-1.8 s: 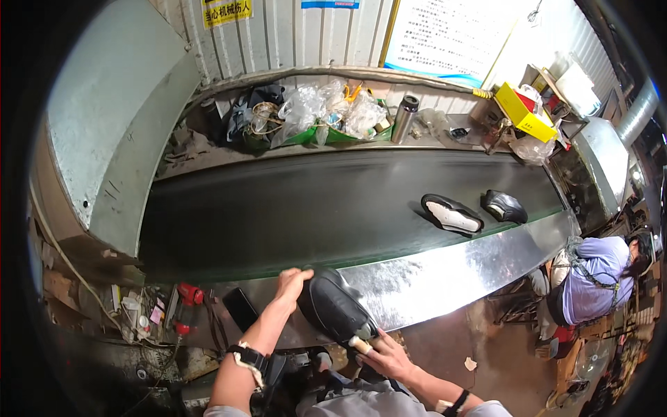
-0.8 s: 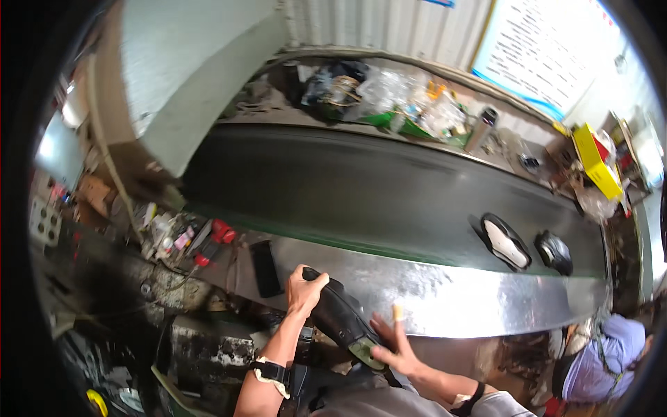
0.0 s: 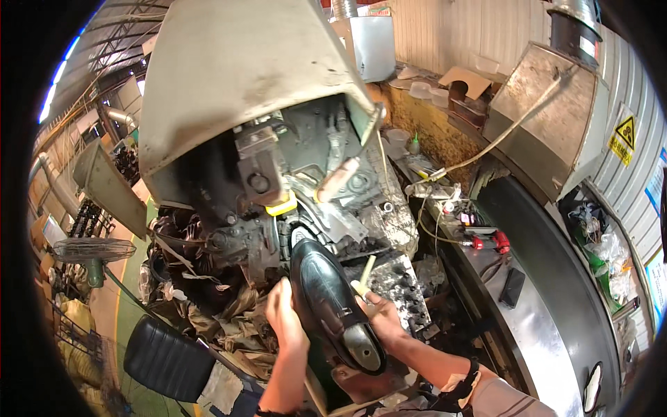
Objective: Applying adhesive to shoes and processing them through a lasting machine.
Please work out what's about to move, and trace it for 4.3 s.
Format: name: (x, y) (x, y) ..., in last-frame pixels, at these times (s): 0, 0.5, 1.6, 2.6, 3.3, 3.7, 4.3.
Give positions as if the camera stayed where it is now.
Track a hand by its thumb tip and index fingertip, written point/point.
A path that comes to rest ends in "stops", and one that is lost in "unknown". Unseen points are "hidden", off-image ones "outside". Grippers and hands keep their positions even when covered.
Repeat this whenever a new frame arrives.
black leather loafer on a green last: (333, 304) (320, 282) (323, 286) (323, 288) (335, 276) (321, 280) (309, 262)
left hand: (284, 283)/(289, 280) (289, 281)/(301, 280) (292, 286)/(302, 283) (259, 344)/(252, 344) (268, 331)/(261, 329) (297, 288)/(313, 281) (349, 291)/(305, 274)
right hand: (355, 300)/(352, 291) (332, 272)/(335, 264) (335, 273)/(337, 263) (357, 275)/(365, 275) (352, 273)/(352, 273) (342, 274)/(327, 277) (380, 304)/(387, 304)

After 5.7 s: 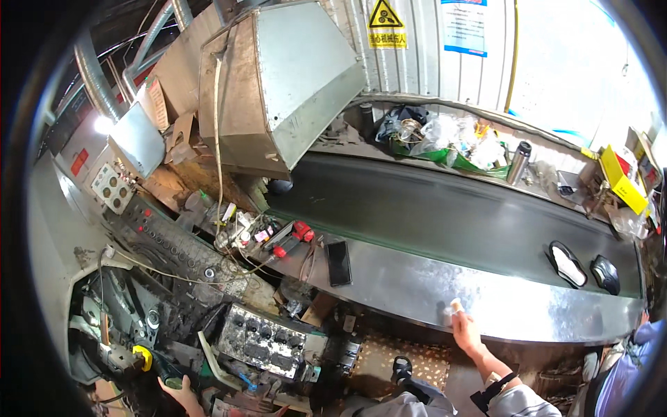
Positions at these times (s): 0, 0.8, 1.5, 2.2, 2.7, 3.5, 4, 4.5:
black leather loafer on a green last: (167, 371) (170, 373) (173, 370) (173, 379) (169, 374) (256, 378) (500, 259) (552, 229)
left hand: (184, 377)/(160, 375) (190, 379)/(164, 379) (194, 374)/(169, 378) (191, 412)/(181, 405) (191, 410)/(180, 407) (240, 355)/(233, 344) (357, 342)/(352, 332) (345, 314)/(343, 306)
right hand: (454, 319)/(455, 318) (456, 304)/(456, 298) (239, 351)/(233, 337) (181, 375)/(175, 351) (195, 392)/(171, 354) outside/(306, 372) (518, 260)/(528, 254) (438, 298)/(447, 287)

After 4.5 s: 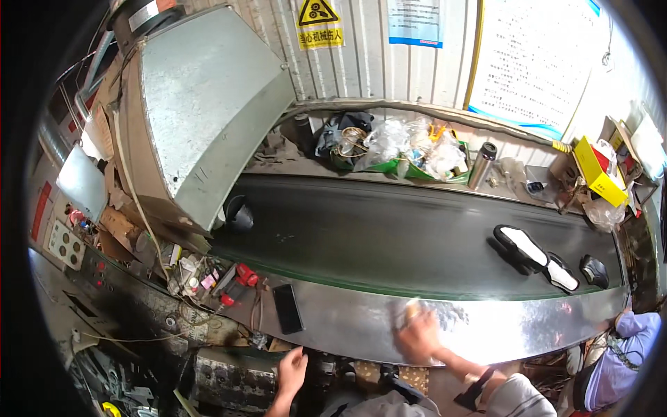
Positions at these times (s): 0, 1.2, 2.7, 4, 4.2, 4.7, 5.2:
black leather loafer on a green last: (239, 214) (366, 278) (385, 333) (255, 416) outside outside outside
left hand: (306, 358)/(303, 349) (252, 225)/(243, 218) (379, 285)/(373, 288) (189, 402)/(192, 400) outside outside outside
right hand: (402, 329)/(411, 315) (386, 282)/(395, 277) (382, 376)/(399, 360) (239, 412)/(239, 400) outside outside/(172, 416) outside/(174, 415)

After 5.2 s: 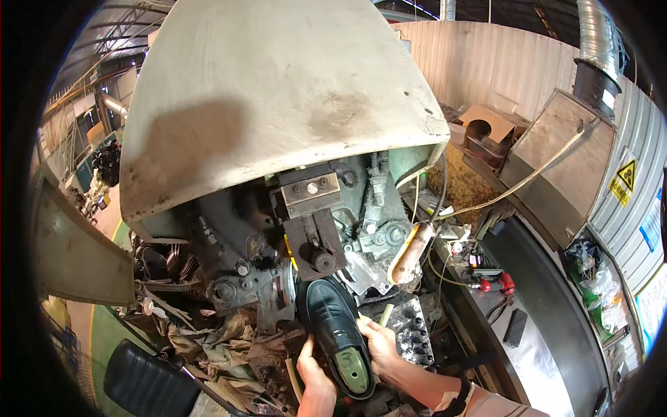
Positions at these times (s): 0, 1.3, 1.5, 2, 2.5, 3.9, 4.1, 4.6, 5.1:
left hand: (309, 335)/(323, 330) (310, 335)/(322, 329) (274, 352)/(276, 352) (250, 371)/(244, 368) (308, 327)/(323, 320) (310, 331)/(321, 327) (309, 333)/(320, 329) (308, 329)/(322, 324) (254, 376)/(244, 381)

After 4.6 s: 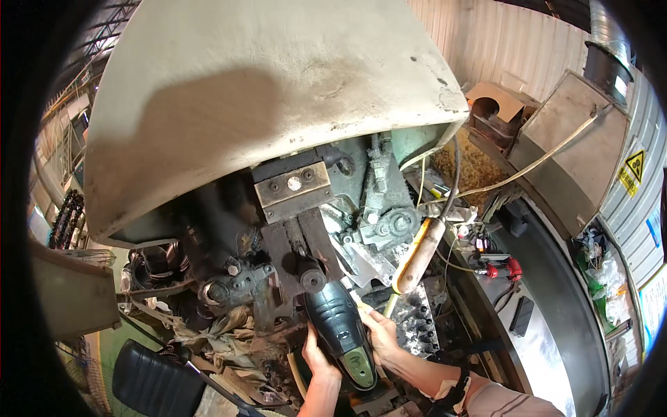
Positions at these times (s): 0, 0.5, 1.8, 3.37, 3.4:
left hand: (309, 323)/(324, 318) (257, 370)/(247, 375) (314, 324)/(326, 321) (313, 339)/(317, 330) (313, 338)/(321, 327)

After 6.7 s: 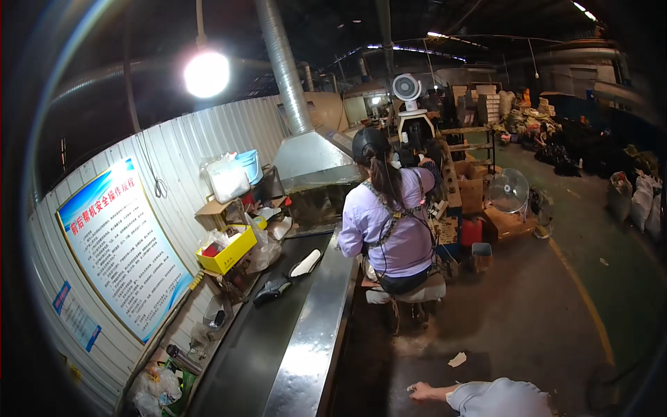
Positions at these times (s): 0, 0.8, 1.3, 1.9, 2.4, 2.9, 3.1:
right hand: (408, 397)/(406, 390) (349, 320)/(346, 313) unknown

